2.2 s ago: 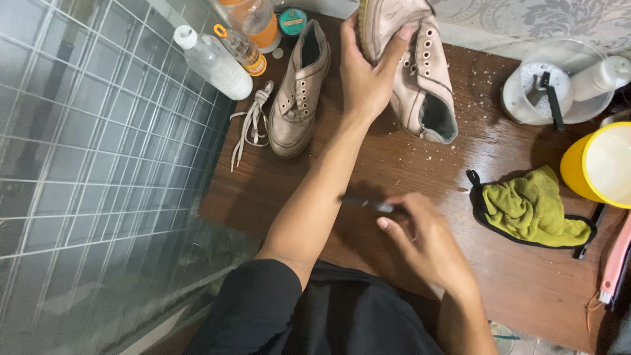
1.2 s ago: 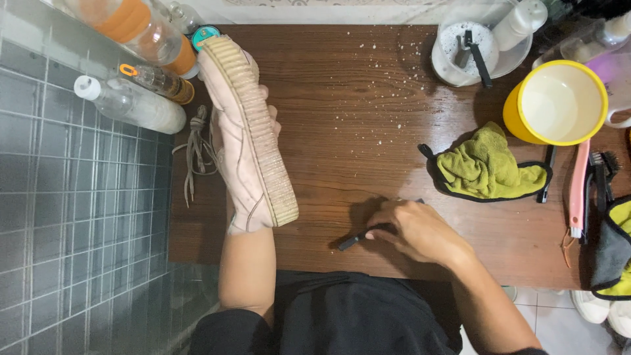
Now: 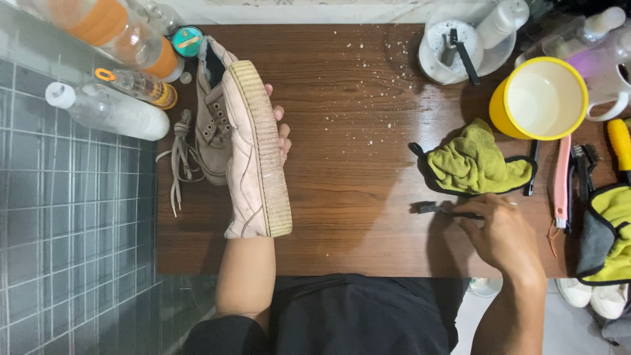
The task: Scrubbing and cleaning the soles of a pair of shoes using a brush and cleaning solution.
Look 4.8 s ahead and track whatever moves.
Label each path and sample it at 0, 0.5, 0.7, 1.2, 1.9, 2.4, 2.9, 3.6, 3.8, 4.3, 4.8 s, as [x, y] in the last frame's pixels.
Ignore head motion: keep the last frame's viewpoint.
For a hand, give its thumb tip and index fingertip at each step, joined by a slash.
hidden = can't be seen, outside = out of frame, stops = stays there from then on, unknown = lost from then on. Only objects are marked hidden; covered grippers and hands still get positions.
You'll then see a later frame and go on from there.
pale pink sneaker with ribbed sole: [256, 150] [251, 152] [249, 149] [250, 148] [256, 145] [259, 143] [257, 143] [260, 141] [264, 142] [270, 144] [291, 136]
thin dark brush with bent neck: [461, 213] [480, 207] stops
left hand: [260, 115]/[267, 91] [230, 130]/[263, 93] [225, 126]/[264, 90] [229, 125]/[267, 90] [239, 116]/[271, 85] [240, 116]/[272, 83] [237, 122]/[273, 84] [242, 119]/[274, 83] [244, 118]/[283, 86] [256, 117]/[278, 106] [264, 106]/[269, 102]
right hand: [460, 221]/[454, 212] [442, 176]/[441, 156] [352, 234]/[344, 189] [379, 178]/[380, 133] [374, 155]/[386, 117] [393, 119]/[440, 99] [371, 101]/[413, 82] [368, 112]/[393, 79] [407, 122]/[426, 93] [403, 110]/[417, 87] [438, 169]/[444, 154]

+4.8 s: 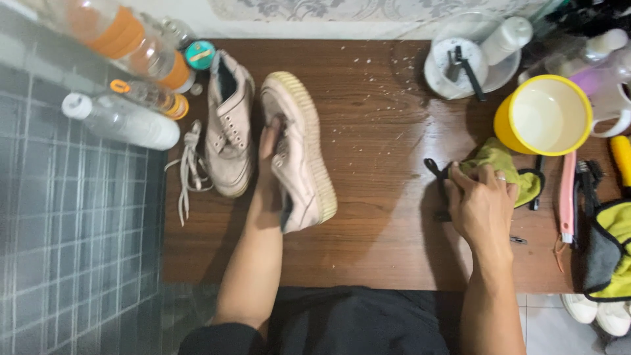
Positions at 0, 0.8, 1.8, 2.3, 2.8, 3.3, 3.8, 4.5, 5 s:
pale pink sneaker with ribbed sole: [299, 150] [299, 132] [298, 125] [282, 137] [309, 152] [329, 134] [335, 125] [351, 120] [368, 131]
black scrubbing brush: [470, 75] [470, 75] [526, 46] [515, 67] [427, 132] [409, 158] [404, 167] [418, 160] [437, 162]
left hand: [274, 122]/[278, 117] [278, 101]/[298, 92] [286, 115]/[272, 79] [281, 83]/[328, 88] [308, 114]/[323, 96] [331, 106]/[319, 92] [314, 94]/[292, 88] [326, 110]/[280, 100] [347, 134]/[306, 98]
right hand: [444, 184]/[449, 170] [468, 135]/[486, 137] [532, 54]/[533, 41] [512, 84]/[513, 69] [433, 138]/[427, 135] [392, 162]/[396, 164] [368, 183]/[389, 149] [397, 165]/[405, 146] [411, 164]/[410, 160]

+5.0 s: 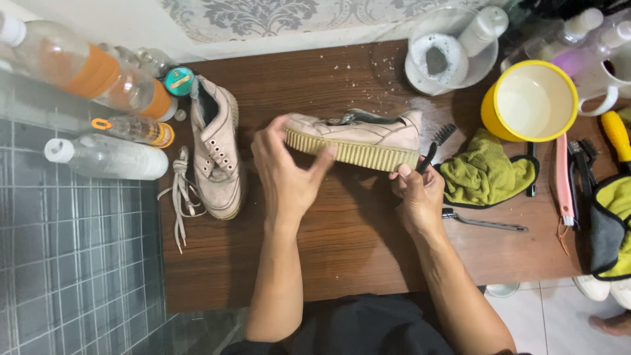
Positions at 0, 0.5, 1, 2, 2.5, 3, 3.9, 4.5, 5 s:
pale pink sneaker with ribbed sole: [353, 140] [331, 179] [316, 196] [298, 222] [300, 225] [301, 210] stops
black scrubbing brush: [427, 161] [416, 165] [429, 154] [375, 172] [382, 174] [395, 155] [375, 156] [419, 179] [409, 193]
left hand: [331, 147]/[285, 116] [345, 200]/[345, 154] [344, 205]/[338, 147] [342, 230]/[333, 174] [342, 231]/[334, 176] [341, 223]/[334, 170] [339, 221]/[329, 169] stops
right hand: [402, 167]/[400, 162] [406, 168]/[395, 165] [426, 158]/[415, 151] [357, 171]/[367, 181] [361, 172]/[374, 184] [368, 169]/[380, 178] [352, 169]/[368, 178] [395, 174]/[408, 193] [388, 189]/[399, 207]

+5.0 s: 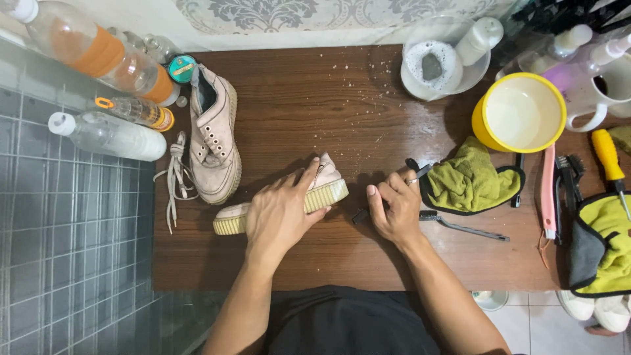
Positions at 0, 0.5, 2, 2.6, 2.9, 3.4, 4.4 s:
black scrubbing brush: [392, 193] [397, 190] [396, 196] [432, 173] [488, 81] [512, 38] [378, 162]
right hand: [372, 187]/[382, 206] [377, 186]/[384, 205] [378, 190]/[385, 208] [426, 177]/[422, 165] [478, 82]/[478, 77] [509, 43]/[493, 34] [356, 171]/[365, 173]

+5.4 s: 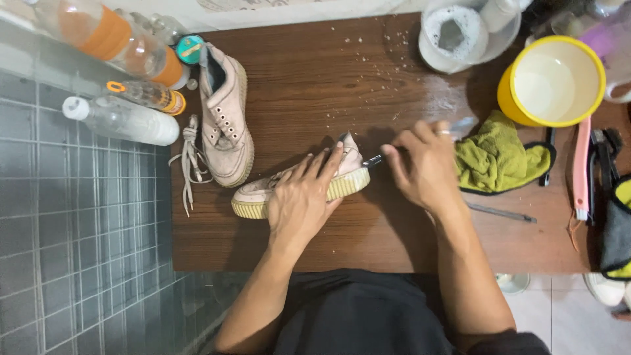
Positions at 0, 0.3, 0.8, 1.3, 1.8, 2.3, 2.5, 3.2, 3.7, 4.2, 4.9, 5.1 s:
pale pink sneaker with ribbed sole: [302, 183] [301, 184] [299, 184] [301, 183] [300, 183] [299, 184] [298, 187] [306, 206] [307, 205] [304, 198] [310, 192] [322, 189]
black scrubbing brush: [409, 146] [405, 152] [399, 158] [405, 152] [409, 147] [403, 156] [406, 162] [477, 172] [495, 10] outside [430, 165] [421, 164]
left hand: [340, 199]/[341, 145] [339, 199]/[341, 146] [340, 200]/[337, 144] [336, 199]/[328, 139] [334, 201]/[328, 144] [333, 201]/[328, 146] [333, 202]/[329, 148] [355, 235]/[341, 183] [366, 201]/[343, 180] [356, 188]/[345, 168] [341, 174]/[327, 165] [329, 160]/[323, 151]
right hand: [380, 151]/[389, 156] [378, 155]/[386, 156] [370, 162]/[380, 163] [377, 157]/[385, 159] [376, 158]/[387, 160] [377, 165]/[385, 167] [377, 170]/[385, 171] [466, 177]/[456, 169] [485, 7]/[485, 2] outside [427, 163]/[414, 161] [413, 159]/[400, 160]

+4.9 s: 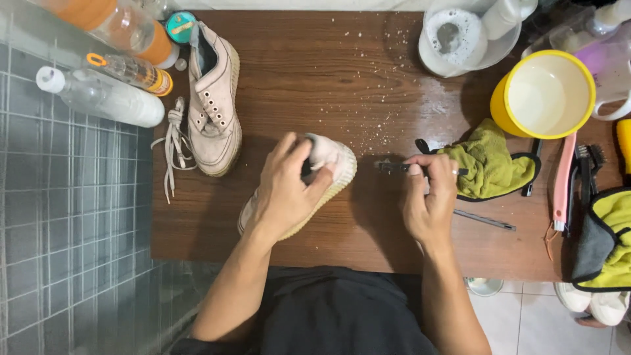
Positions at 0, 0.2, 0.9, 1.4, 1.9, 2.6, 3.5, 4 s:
pale pink sneaker with ribbed sole: [299, 187] [311, 186] [309, 217] stops
black scrubbing brush: [422, 169] [413, 168] [395, 143] [374, 160] [391, 151] [381, 168] [378, 161] [387, 153]
left hand: [331, 171]/[318, 161] [320, 157]/[314, 147] [334, 168]/[322, 168] [342, 175]/[329, 177] stops
right hand: [418, 166]/[406, 163] [406, 161]/[392, 162] [370, 134]/[385, 156] [352, 161]/[369, 176] [363, 157]/[379, 173] [355, 169]/[373, 186] [352, 167]/[373, 183] [361, 155]/[377, 173]

